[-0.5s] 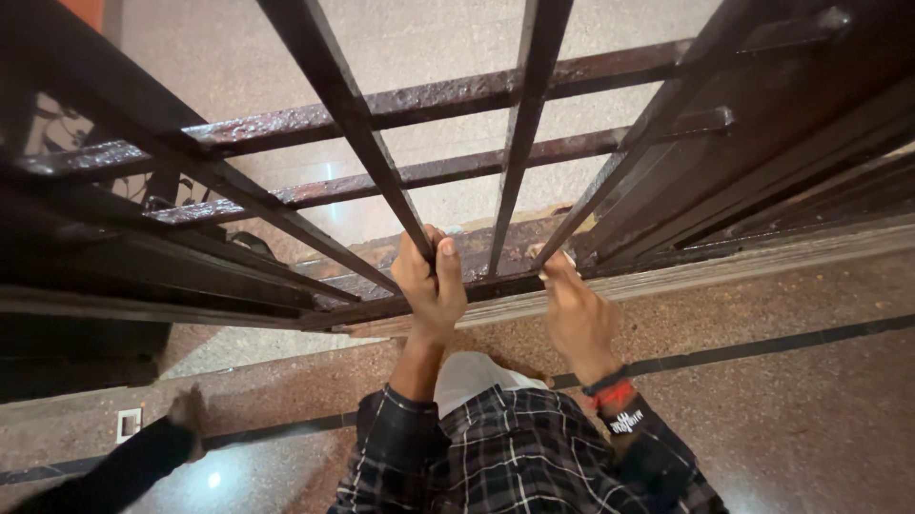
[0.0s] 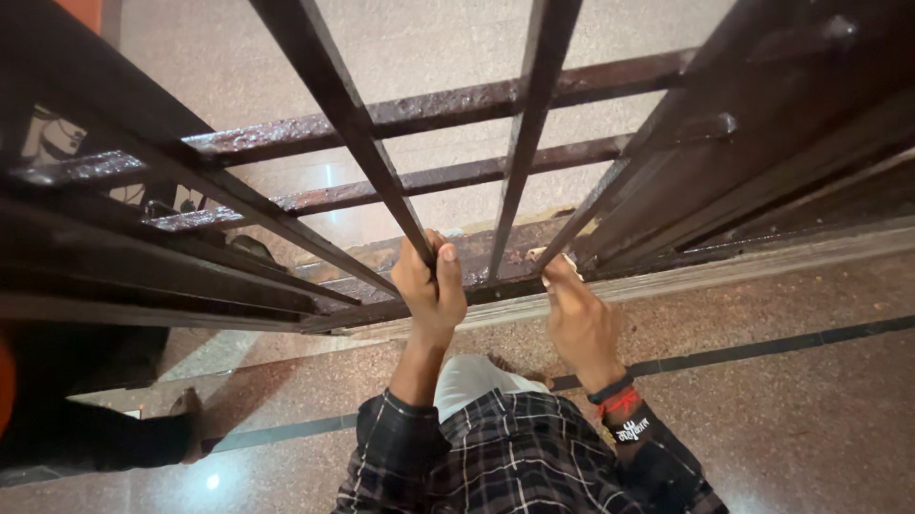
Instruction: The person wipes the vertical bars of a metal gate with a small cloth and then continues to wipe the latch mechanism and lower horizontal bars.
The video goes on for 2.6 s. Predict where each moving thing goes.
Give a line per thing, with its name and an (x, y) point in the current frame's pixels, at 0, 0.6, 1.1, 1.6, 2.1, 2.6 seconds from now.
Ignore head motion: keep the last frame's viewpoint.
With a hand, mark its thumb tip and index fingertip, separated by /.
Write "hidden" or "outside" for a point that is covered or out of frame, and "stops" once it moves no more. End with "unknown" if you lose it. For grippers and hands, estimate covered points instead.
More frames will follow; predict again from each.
small light-colored cloth: (558, 263) (531, 247) (539, 244) (538, 239) (545, 236) (548, 240)
right hand: (552, 285)/(541, 263) (544, 272)/(535, 247) (546, 272)/(543, 255) (543, 282)/(540, 243) (540, 291)/(543, 243) (549, 288)/(547, 252)

